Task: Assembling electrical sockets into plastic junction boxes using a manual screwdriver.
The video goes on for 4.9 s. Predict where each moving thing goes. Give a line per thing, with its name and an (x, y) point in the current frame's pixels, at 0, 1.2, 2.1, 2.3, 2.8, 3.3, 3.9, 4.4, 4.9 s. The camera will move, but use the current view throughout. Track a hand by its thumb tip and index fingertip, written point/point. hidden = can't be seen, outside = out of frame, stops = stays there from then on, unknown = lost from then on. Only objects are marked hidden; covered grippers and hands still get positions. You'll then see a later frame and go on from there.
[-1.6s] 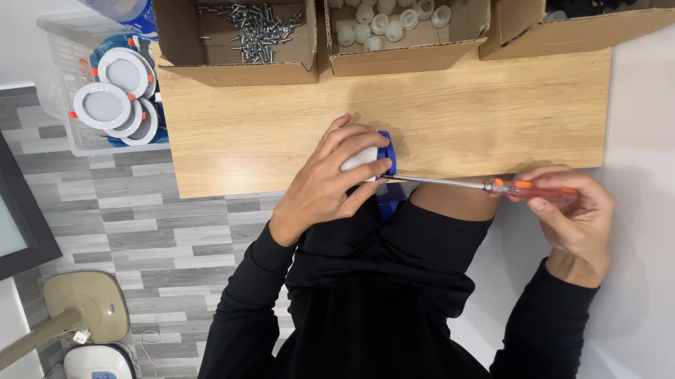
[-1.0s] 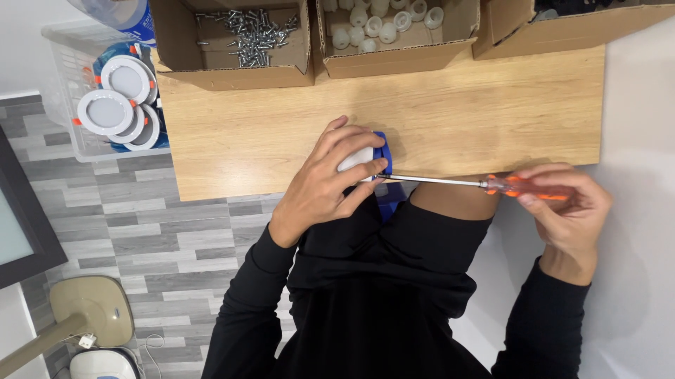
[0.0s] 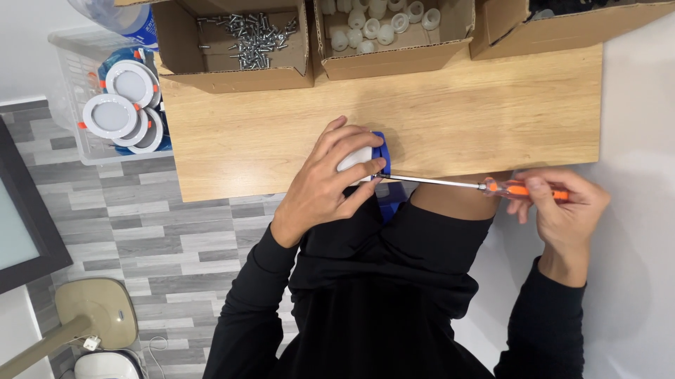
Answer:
orange-handled screwdriver: (478, 186) (477, 181) (479, 187) (480, 192) (496, 192) (503, 162) (479, 131) stops
blue socket with hinged lid and black back: (382, 154) (380, 155) (382, 156) (381, 156) (380, 158) (382, 161) (383, 160) (382, 157) (373, 166)
small silver screw: (377, 176) (374, 176) (376, 176) (376, 176) (381, 175) (305, 90) hidden hidden hidden
left hand: (381, 176)/(383, 166) (374, 176)/(381, 169) (376, 177)/(381, 171) (376, 177)/(381, 172) (387, 174)/(381, 170) (303, 93)/(290, 92) (400, 202)/(398, 131) (399, 186)/(403, 130) (403, 207)/(386, 155)
right hand: (530, 175)/(522, 179) (528, 197)/(531, 173) (532, 193)/(526, 180) (531, 197)/(524, 189) (545, 213)/(552, 202) (546, 183)/(558, 178) (505, 153)/(517, 146) (481, 145)/(496, 137) (396, 168)/(396, 144)

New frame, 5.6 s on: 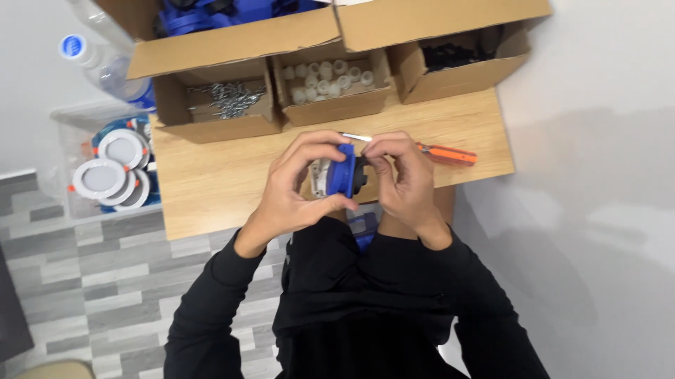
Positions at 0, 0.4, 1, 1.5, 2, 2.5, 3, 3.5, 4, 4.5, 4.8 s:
orange-handled screwdriver: (416, 148) (416, 148) (399, 148) (400, 146) (418, 14) outside outside outside outside outside outside
blue socket with hinged lid and black back: (344, 173) (260, 123) (76, 131) outside outside outside outside outside outside outside outside
thin black rubber gasket: (361, 166) (426, 112) hidden hidden hidden hidden hidden hidden hidden hidden hidden
left hand: (358, 208)/(343, 157) (279, 165)/(237, 107) outside outside outside outside outside outside outside outside outside
right hand: (370, 151)/(368, 155) (465, 102)/(459, 105) (406, 140)/(404, 133) (399, 146)/(397, 143) (416, 13)/outside outside outside outside outside outside outside

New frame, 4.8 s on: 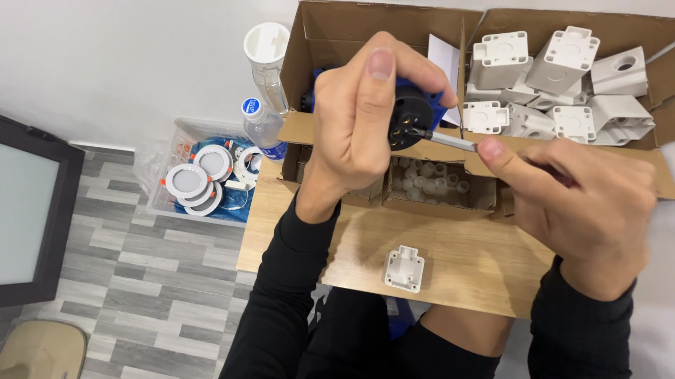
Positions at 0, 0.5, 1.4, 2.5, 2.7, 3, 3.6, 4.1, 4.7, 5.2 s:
orange-handled screwdriver: (527, 161) (529, 176) (521, 165) (520, 173) (522, 172) (536, 164) (575, 122) (590, 150) (569, 156) (569, 161)
blue socket with hinged lid and black back: (412, 114) (378, 121) (411, 116) (402, 115) (406, 120) (410, 117) (463, 127) (488, 152) (483, 130) (491, 135)
left hand: (385, 59)/(438, 95) (326, 65)/(395, 89) (383, 51)/(433, 91) (371, 50)/(424, 89) (379, 56)/(434, 94) (389, 52)/(435, 96) (490, 162)/(496, 88) (498, 177)/(504, 104) (499, 168)/(490, 87) (506, 179)/(519, 86)
right hand: (507, 138)/(482, 145) (532, 154)/(494, 171) (550, 156)/(472, 154) (528, 145)/(471, 153) (522, 145)/(475, 153) (530, 134)/(479, 147) (574, 116)/(568, 102) (578, 143)/(566, 121) (540, 141)/(541, 130) (543, 161)/(543, 124)

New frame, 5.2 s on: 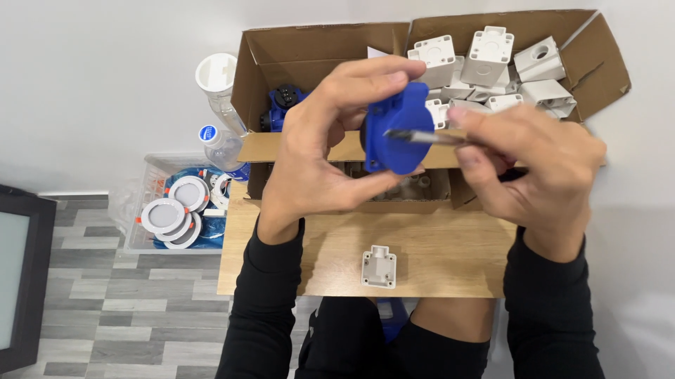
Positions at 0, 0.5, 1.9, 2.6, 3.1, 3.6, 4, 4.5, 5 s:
orange-handled screwdriver: (480, 143) (476, 155) (513, 91) (477, 157) (472, 163) (485, 170) (421, 250) (400, 253) (465, 182)
blue socket with hinged lid and black back: (397, 130) (418, 126) (394, 142) (413, 119) (414, 119) (410, 137) (267, 49) (273, 55) (312, 88)
white plastic junction box: (379, 267) (379, 267) (379, 267) (379, 267) (379, 267) (379, 267) (379, 267) (376, 273) (415, 184)
left hand: (422, 166)/(403, 85) (420, 154)/(429, 78) (390, 179)/(411, 94) (420, 140)/(411, 60) (419, 121)/(426, 81) (401, 160)/(396, 101) (292, 92)/(228, 49) (299, 61)/(248, 75) (340, 77)/(308, 71)
right hand: (459, 146)/(454, 114) (440, 160)/(446, 99) (507, 87)/(451, 105) (443, 134)/(431, 116) (427, 155)/(433, 105) (431, 151)/(449, 112) (400, 286)/(371, 246) (391, 286)/(387, 259) (442, 225)/(418, 161)

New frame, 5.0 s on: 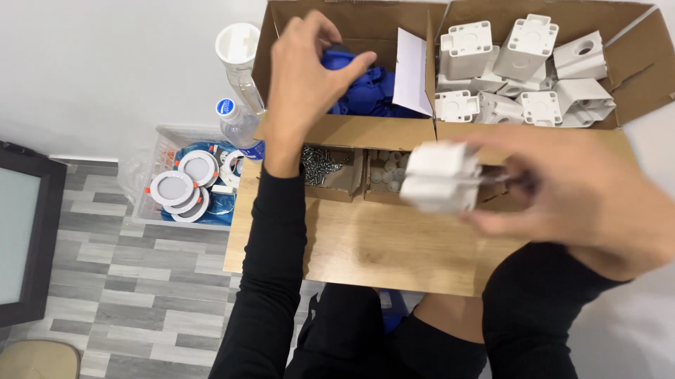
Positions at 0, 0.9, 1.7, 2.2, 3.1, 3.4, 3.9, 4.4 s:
orange-handled screwdriver: (496, 179) (535, 177) (573, 190) (567, 193) (543, 180) (529, 180) (536, 190) (535, 188)
white plastic junction box: (441, 177) (490, 92) (529, 115) (525, 117) (526, 106) (537, 121) (515, 117) (507, 113)
left hand: (371, 55)/(337, 46) (467, 146)/(463, 34) (439, 141)/(465, 55) (442, 152)/(464, 59) (449, 164)/(443, 51) (464, 177)/(466, 94) (442, 140)/(423, 82) (440, 135)/(434, 104)
right hand: (466, 221)/(448, 152) (453, 130)/(532, 47) (467, 170)/(560, 62) (461, 174)/(555, 71) (471, 133)/(553, 95) (480, 147)/(551, 117) (481, 152)/(529, 102) (491, 138)/(518, 125)

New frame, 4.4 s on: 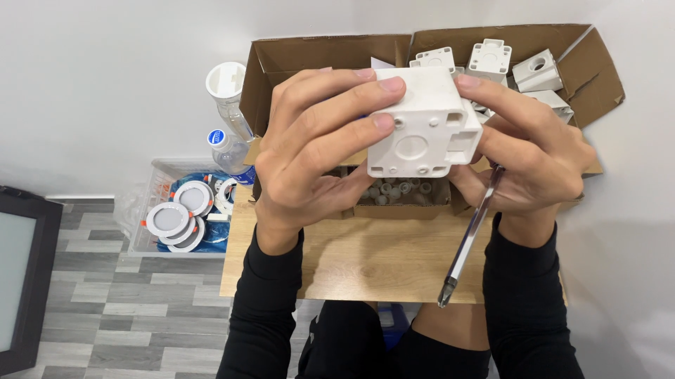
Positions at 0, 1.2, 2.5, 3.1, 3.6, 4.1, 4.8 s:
orange-handled screwdriver: (490, 189) (493, 207) (500, 211) (498, 210) (501, 207) (631, 125) hidden
white plastic junction box: (422, 124) (411, 139) (417, 138) (415, 139) (419, 131) (568, 44) hidden
left hand: (396, 148)/(384, 122) (375, 139)/(367, 144) (376, 138)/(374, 148) (375, 141)/(375, 146) (405, 144)/(378, 127) (361, 136)/(341, 144) (364, 174)/(312, 171)
right hand: (447, 148)/(471, 136) (459, 151)/(457, 153) (469, 155)/(462, 155) (460, 149)/(458, 155) (465, 142)/(465, 147) (581, 59)/(622, 44) (526, 108)/(538, 97)

